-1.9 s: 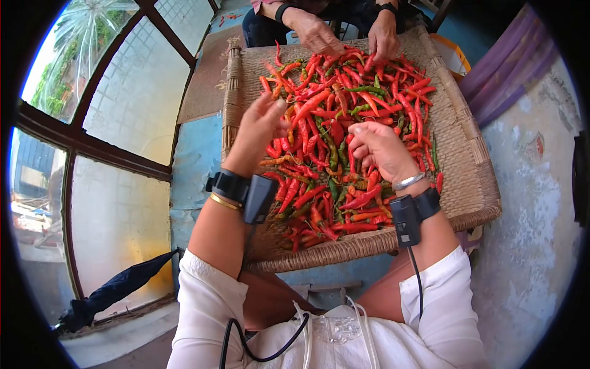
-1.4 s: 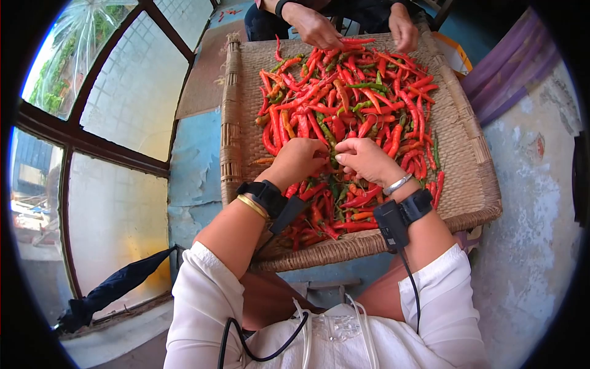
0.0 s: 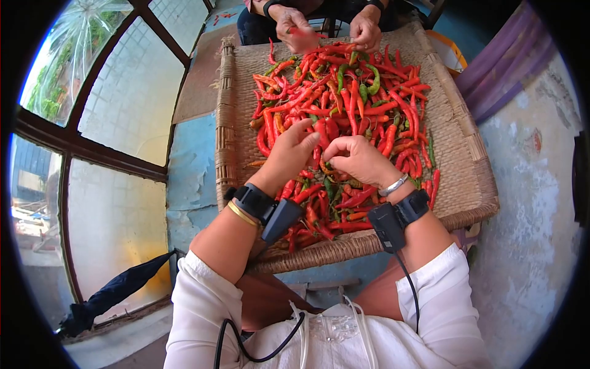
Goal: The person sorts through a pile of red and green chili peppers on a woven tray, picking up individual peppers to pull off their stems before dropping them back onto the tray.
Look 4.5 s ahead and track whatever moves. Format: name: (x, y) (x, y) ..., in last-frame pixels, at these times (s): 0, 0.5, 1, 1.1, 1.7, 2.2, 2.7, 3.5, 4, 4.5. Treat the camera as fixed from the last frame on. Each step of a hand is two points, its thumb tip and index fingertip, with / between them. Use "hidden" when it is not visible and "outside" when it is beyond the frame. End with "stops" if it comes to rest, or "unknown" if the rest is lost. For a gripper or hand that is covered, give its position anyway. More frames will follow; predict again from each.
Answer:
red chili pepper: (321, 133) (250, 90) hidden hidden hidden hidden hidden hidden hidden hidden
left hand: (320, 137)/(318, 128) (256, 95)/(264, 99) (333, 178)/(333, 168) (333, 176)/(333, 169) (306, 197)/(295, 188) (314, 185)/(310, 184) (303, 133)/(294, 122) (335, 170)/(339, 169) (282, 112)/(280, 106) (324, 196)/(335, 188)
right hand: (332, 162)/(326, 161) (350, 166)/(352, 162) (344, 168)/(344, 164) (338, 168)/(339, 165) (335, 142)/(334, 147) (327, 187)/(326, 179) (355, 189)/(356, 181) (344, 161)/(348, 163) (348, 152)/(349, 149) (355, 179)/(355, 180)

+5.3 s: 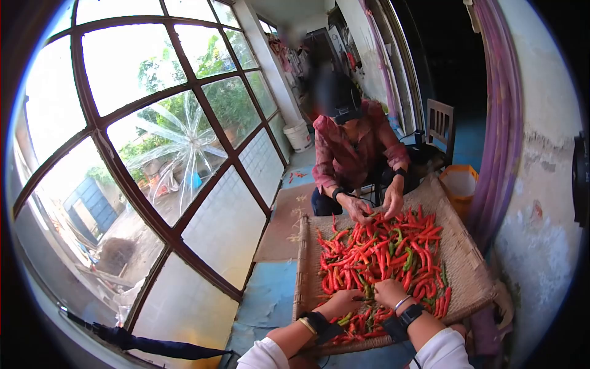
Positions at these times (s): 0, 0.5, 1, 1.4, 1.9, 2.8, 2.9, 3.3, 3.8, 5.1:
olive-yellow chili pepper: hidden hidden (373, 283) (338, 242) hidden hidden hidden hidden hidden hidden
yellow-orange chili pepper: hidden hidden hidden hidden hidden hidden hidden (370, 274) (353, 255) hidden
left hand: (361, 305)/(364, 297) (340, 262)/(335, 259) (370, 291)/(371, 290) (339, 253)/(340, 256) (370, 286)/(372, 285) (366, 279)/(369, 278) (368, 283)/(372, 282) (364, 278)/(364, 268) (355, 264)/(357, 264) (349, 260)/(359, 263)
right hand: (376, 295)/(378, 294) (379, 291)/(379, 291) (378, 274)/(377, 277) (393, 273)/(397, 273) (393, 287)/(393, 287) (386, 291)/(386, 291) (388, 292)/(387, 293) (375, 283)/(376, 283) (380, 273)/(381, 274) (382, 267)/(379, 253)

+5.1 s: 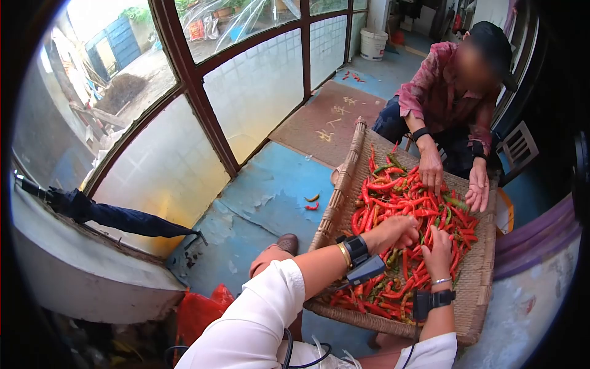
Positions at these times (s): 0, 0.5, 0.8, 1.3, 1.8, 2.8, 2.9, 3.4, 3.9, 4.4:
red chili pepper: hidden (418, 250) (423, 262) hidden hidden hidden hidden hidden hidden hidden
left hand: (413, 218)/(416, 226) (414, 241)/(418, 229) (408, 270)/(409, 266) (406, 216)/(403, 205) (410, 251)/(411, 246) (406, 226)/(404, 211) (405, 232)/(405, 216) (426, 244)/(433, 231) (421, 231)/(428, 222) (394, 229)/(405, 226)
right hand: (427, 244)/(436, 228) (426, 256)/(425, 255) (437, 258)/(435, 255) (431, 253)/(436, 243) (429, 248)/(430, 247) (436, 247)/(451, 235) (435, 247)/(449, 237) (434, 247)/(449, 240) (424, 247)/(436, 237) (410, 252)/(413, 240)

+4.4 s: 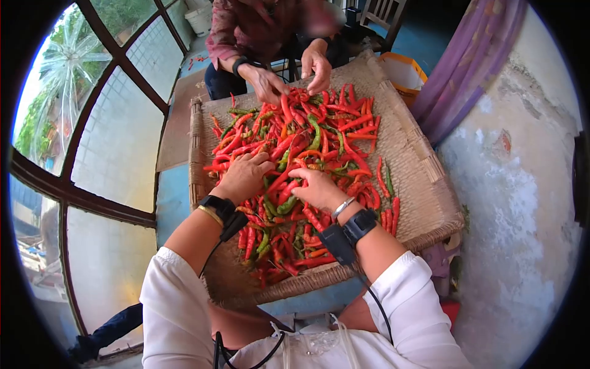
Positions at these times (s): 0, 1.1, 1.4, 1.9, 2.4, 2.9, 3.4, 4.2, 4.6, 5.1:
plump green chili pepper: hidden (280, 209) (280, 209) (280, 209) (280, 209) (287, 203) (292, 199) (322, 181) (385, 148) (385, 148)
left hand: (260, 179)/(271, 168) (268, 174)/(275, 186) (239, 168)/(243, 172) (247, 204)/(251, 198) (280, 197)/(280, 188) (285, 199)/(287, 201) (278, 201)/(278, 199) (285, 203)/(284, 200) (286, 205)/(287, 203) (292, 210)/(291, 206)
right hand: (292, 190)/(291, 174) (284, 197)/(275, 178) (295, 188)/(288, 182) (307, 179)/(302, 162) (296, 189)/(295, 185) (292, 173)/(288, 175) (304, 183)/(304, 170) (314, 162)/(311, 165) (317, 180)/(325, 177) (296, 182)/(297, 186)

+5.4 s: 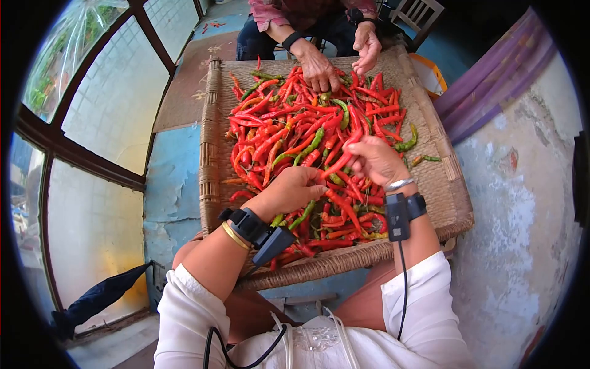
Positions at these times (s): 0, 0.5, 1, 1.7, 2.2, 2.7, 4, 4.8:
long red chili pepper: hidden hidden hidden hidden (297, 195) (300, 174) hidden hidden
left hand: (325, 191)/(321, 190) (321, 189)/(318, 185) (307, 185)/(303, 181) (291, 202)/(289, 193) (303, 168)/(300, 170) (294, 143)/(292, 147) (311, 170)/(312, 171) (315, 189)/(319, 178)
right hand: (351, 144)/(348, 148) (493, 134)/(481, 149) (546, 270)/(547, 260) (539, 265)/(540, 250) (550, 264)/(552, 243) (312, 211)/(318, 220) (330, 177)/(332, 176) (335, 195)/(340, 187)

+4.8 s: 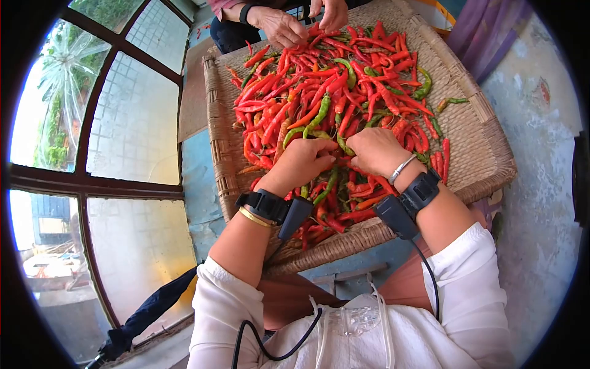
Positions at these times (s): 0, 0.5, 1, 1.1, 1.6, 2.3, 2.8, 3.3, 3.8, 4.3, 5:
yellow-green chili pepper: (344, 145) (337, 128) (349, 138) (348, 135) (326, 138) hidden hidden hidden hidden hidden hidden
broad red chili pepper: hidden hidden hidden hidden (336, 153) (350, 132) hidden hidden hidden hidden hidden
small orange chili pepper: hidden hidden hidden hidden hidden (315, 137) (256, 102) hidden hidden hidden hidden
left hand: (330, 159)/(333, 147) (332, 148)/(329, 137) (338, 146)/(340, 146) (334, 146)/(335, 147) (322, 151)/(327, 139) (326, 144)/(325, 138) (272, 99)/(277, 98) (335, 150)/(336, 152) (322, 151)/(320, 145) (341, 152)/(343, 147) (332, 189)/(320, 185)
right hand: (355, 161)/(360, 151) (336, 136)/(344, 150) (345, 123)/(354, 151) (343, 120)/(351, 149) (353, 159)/(352, 152) (351, 114)/(352, 120) (358, 93)/(352, 112) (333, 132)/(335, 137) (350, 117)/(348, 113) (332, 126)/(339, 129) (349, 100)/(346, 98)

